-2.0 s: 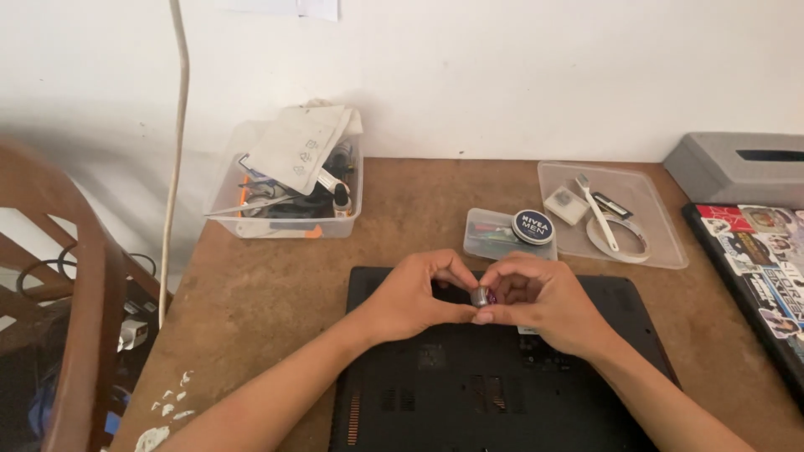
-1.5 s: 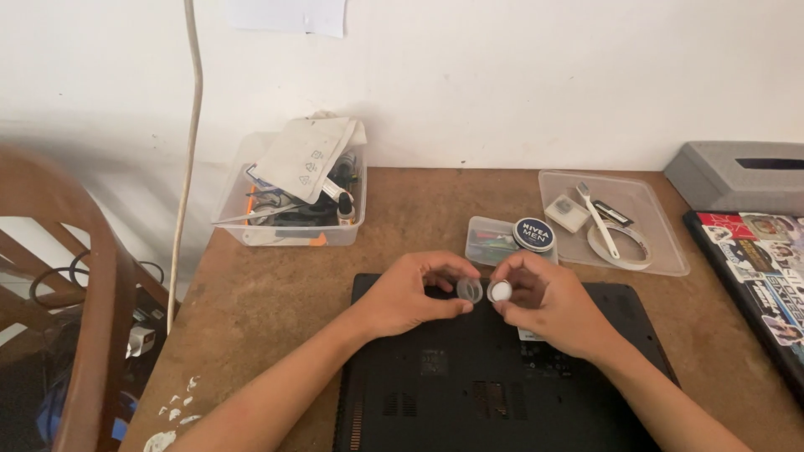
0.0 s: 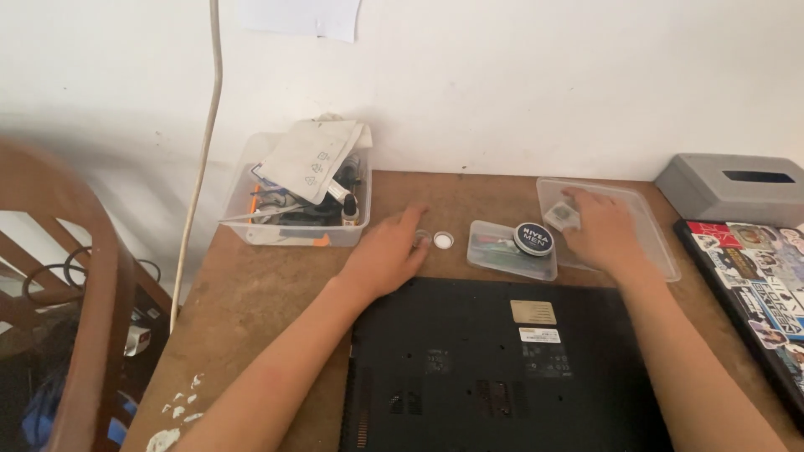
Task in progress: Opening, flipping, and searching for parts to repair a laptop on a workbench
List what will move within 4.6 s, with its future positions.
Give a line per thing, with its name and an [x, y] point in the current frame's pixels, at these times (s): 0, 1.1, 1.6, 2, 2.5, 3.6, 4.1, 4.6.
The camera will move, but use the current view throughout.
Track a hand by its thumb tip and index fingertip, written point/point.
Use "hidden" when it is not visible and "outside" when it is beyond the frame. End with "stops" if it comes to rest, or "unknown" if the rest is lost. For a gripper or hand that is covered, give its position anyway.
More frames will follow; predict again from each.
small white rectangular box base: [562, 217] [476, 306] [479, 317] [478, 318] [472, 319] [479, 324] stops
small clear rectangular box lid: [562, 215] [489, 279] [505, 275] [526, 304] hidden [518, 314] stops
black cylindrical ring magnet stack: hidden [469, 299] [470, 311] [470, 311] hidden [489, 285] [485, 284] [480, 282]
left hand: [426, 245]/[426, 210] [463, 328]/[457, 286] [463, 346]/[457, 300] [461, 341]/[460, 303] [461, 341]/[457, 303] [497, 302]/[488, 280] [489, 301]/[484, 276] [484, 297]/[481, 272]
right hand: [561, 232]/[562, 195] [497, 288]/[478, 267] [526, 285]/[514, 282] [538, 302]/[536, 307] [474, 323]/[466, 311] [496, 278]/[487, 264] [501, 276]/[495, 260] [493, 296]/[488, 279]

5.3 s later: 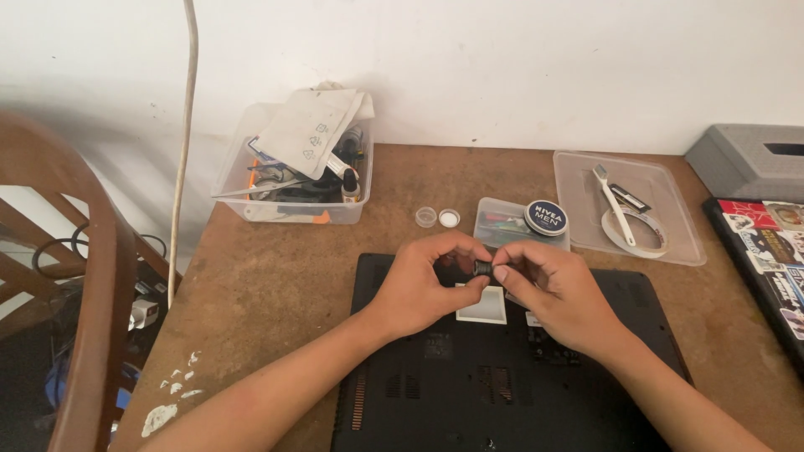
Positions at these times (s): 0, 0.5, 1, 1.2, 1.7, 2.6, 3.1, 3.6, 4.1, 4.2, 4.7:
black cylindrical ring magnet stack: [482, 267] [482, 264] [472, 274] [471, 271] [476, 272] [482, 274] [483, 267] [465, 248] [482, 259] stops
left hand: [488, 283]/[489, 258] [486, 278]/[487, 255] [487, 286]/[484, 267] [487, 284]/[480, 267] [491, 283]/[478, 272] [493, 290]/[484, 264] [486, 277]/[484, 259] [475, 259]/[465, 244] [485, 267]/[485, 255] [487, 267]/[487, 260] [487, 265]/[490, 263]
right hand: [497, 271]/[489, 265] [493, 275]/[493, 255] [492, 284]/[493, 266] [493, 283]/[494, 266] [504, 275]/[509, 263] [499, 281]/[495, 266] [502, 277]/[496, 272] [505, 273]/[503, 270] [497, 280]/[493, 253] stops

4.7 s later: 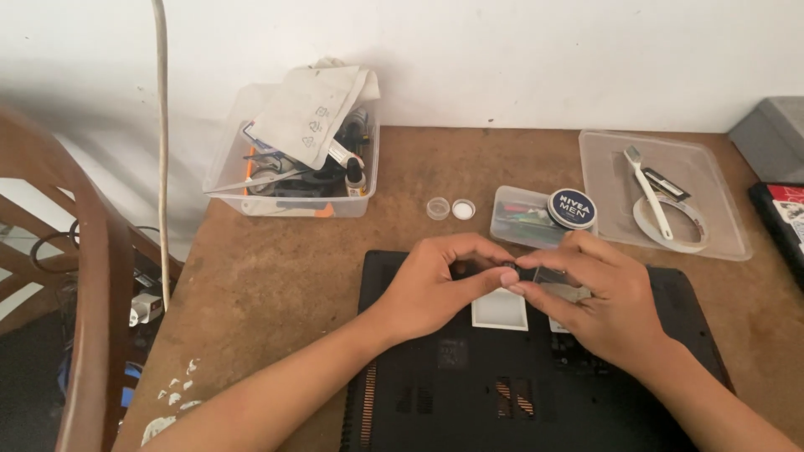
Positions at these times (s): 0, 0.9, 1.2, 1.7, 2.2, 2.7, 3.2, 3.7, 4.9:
black cylindrical ring magnet stack: [510, 267] [526, 280] [526, 271] [524, 272] [531, 261] [560, 236] [537, 258] [525, 277] [538, 267]
small dark metal ring: hidden hidden hidden hidden [518, 274] [513, 293] [517, 326] [517, 326] hidden
left hand: [512, 275]/[515, 271] [520, 279]/[523, 268] [520, 272]/[523, 258] [513, 281]/[517, 264] [512, 277]/[519, 268] [509, 296]/[508, 287] [507, 289]/[512, 272] [510, 285]/[517, 265] [516, 323]/[506, 321]
right hand: [517, 288]/[521, 261] [522, 285]/[522, 269] [519, 279]/[522, 259] [524, 279]/[519, 259] [533, 268]/[531, 253] [552, 243]/[561, 227] [537, 267]/[534, 243] [526, 282]/[519, 262] [534, 274]/[531, 256]

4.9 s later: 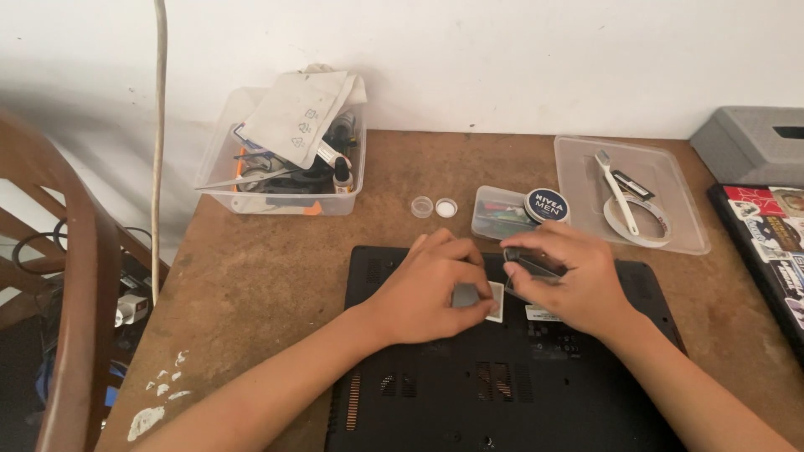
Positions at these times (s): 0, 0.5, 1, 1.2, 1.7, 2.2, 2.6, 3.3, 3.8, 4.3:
small white rectangular box base: [477, 300] [477, 300] [477, 300] [477, 300] [477, 300] [477, 300] [476, 297] [470, 283] [426, 166] [415, 172]
small clear rectangular box lid: [528, 280] [528, 280] [528, 280] [528, 280] [528, 280] [528, 280] [528, 280] [528, 280] [536, 277] [454, 167]
black cylindrical ring magnet stack: [511, 255] [496, 269] [500, 263] [497, 261] [500, 261] [502, 277] [501, 276] [481, 287] [429, 165] [421, 173]
left hand: [491, 305]/[482, 305] [477, 253]/[473, 264] [475, 249]/[467, 255] [476, 245]/[471, 254] [485, 252]/[481, 247] [493, 283]/[491, 276] [488, 312]/[484, 272] [472, 307]/[475, 261] [434, 179]/[415, 164] [394, 188]/[411, 147]
right hand: [508, 262]/[505, 244] [496, 277]/[493, 257] [499, 270]/[496, 252] [499, 269]/[495, 249] [498, 268]/[498, 248] [494, 282]/[493, 264] [499, 289]/[494, 268] [523, 263]/[510, 253] [526, 305]/[532, 260] [450, 189]/[460, 165]

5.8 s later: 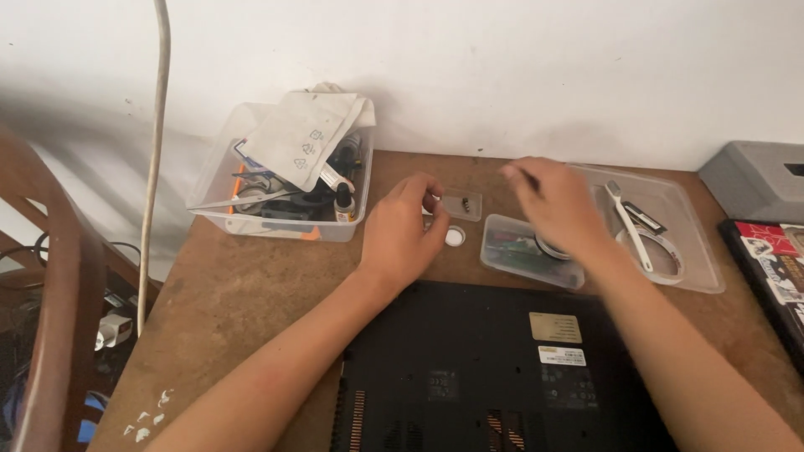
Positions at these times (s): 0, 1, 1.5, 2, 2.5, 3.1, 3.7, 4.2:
small round jar lid with white liner: [454, 236] [454, 236] [454, 236] [454, 236] [454, 236] [454, 236] [454, 235] [439, 225]
round Nivea Men tin: [553, 244] [508, 262] [540, 242] [536, 247] [551, 203] [502, 162] [509, 236] [525, 195]
clear hinged case of colorful screwdrivers: [531, 252] [531, 252] [531, 252] [531, 252] [531, 252] [531, 252] [539, 222] [544, 201]
left hand: [437, 209]/[437, 198] [497, 291]/[502, 230] [495, 285]/[497, 235] [490, 274]/[470, 274] [464, 237]/[449, 253] [496, 282]/[470, 285] [443, 250]/[448, 240] [429, 237]/[426, 229]
right hand: [507, 178]/[503, 180] [500, 294]/[511, 218] [531, 270]/[547, 207] [522, 276]/[519, 222] [520, 229]/[535, 180] [474, 174]/[500, 162] [496, 263]/[504, 237] [509, 218]/[524, 200]

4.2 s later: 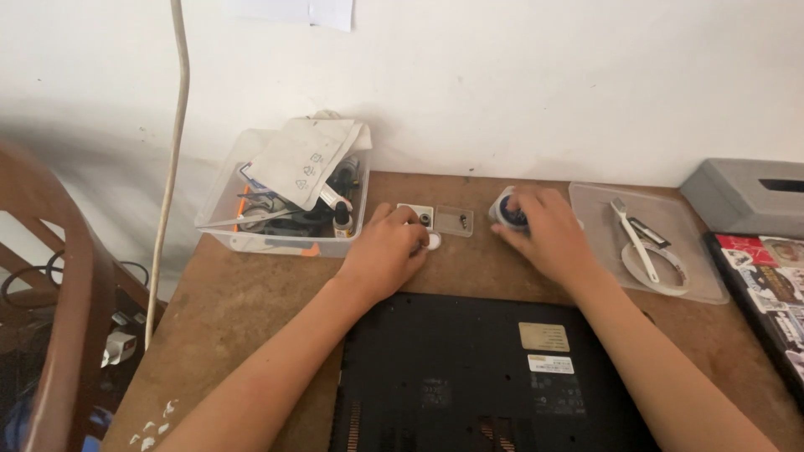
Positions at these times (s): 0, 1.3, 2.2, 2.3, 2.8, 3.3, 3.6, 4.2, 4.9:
round Nivea Men tin: [511, 211] [470, 249] stops
clear hinged case of colorful screwdrivers: [530, 217] [530, 213] [488, 354] [489, 354] [485, 356] [492, 361] [493, 357] [512, 344] [497, 375]
left hand: [422, 252]/[420, 244] [432, 253]/[419, 222] [459, 404]/[468, 303] [460, 404]/[468, 305] [458, 403]/[475, 303] [471, 428]/[468, 308] [477, 418]/[475, 312] [484, 404]/[484, 352] [446, 351]/[486, 313]
right hand: [498, 234]/[512, 217] [523, 247]/[553, 194] [490, 409]/[487, 311] [490, 409]/[486, 312] [490, 407]/[486, 311] [588, 381]/[549, 386] [526, 408]/[523, 380] [596, 290]/[602, 287] [580, 291]/[569, 289]

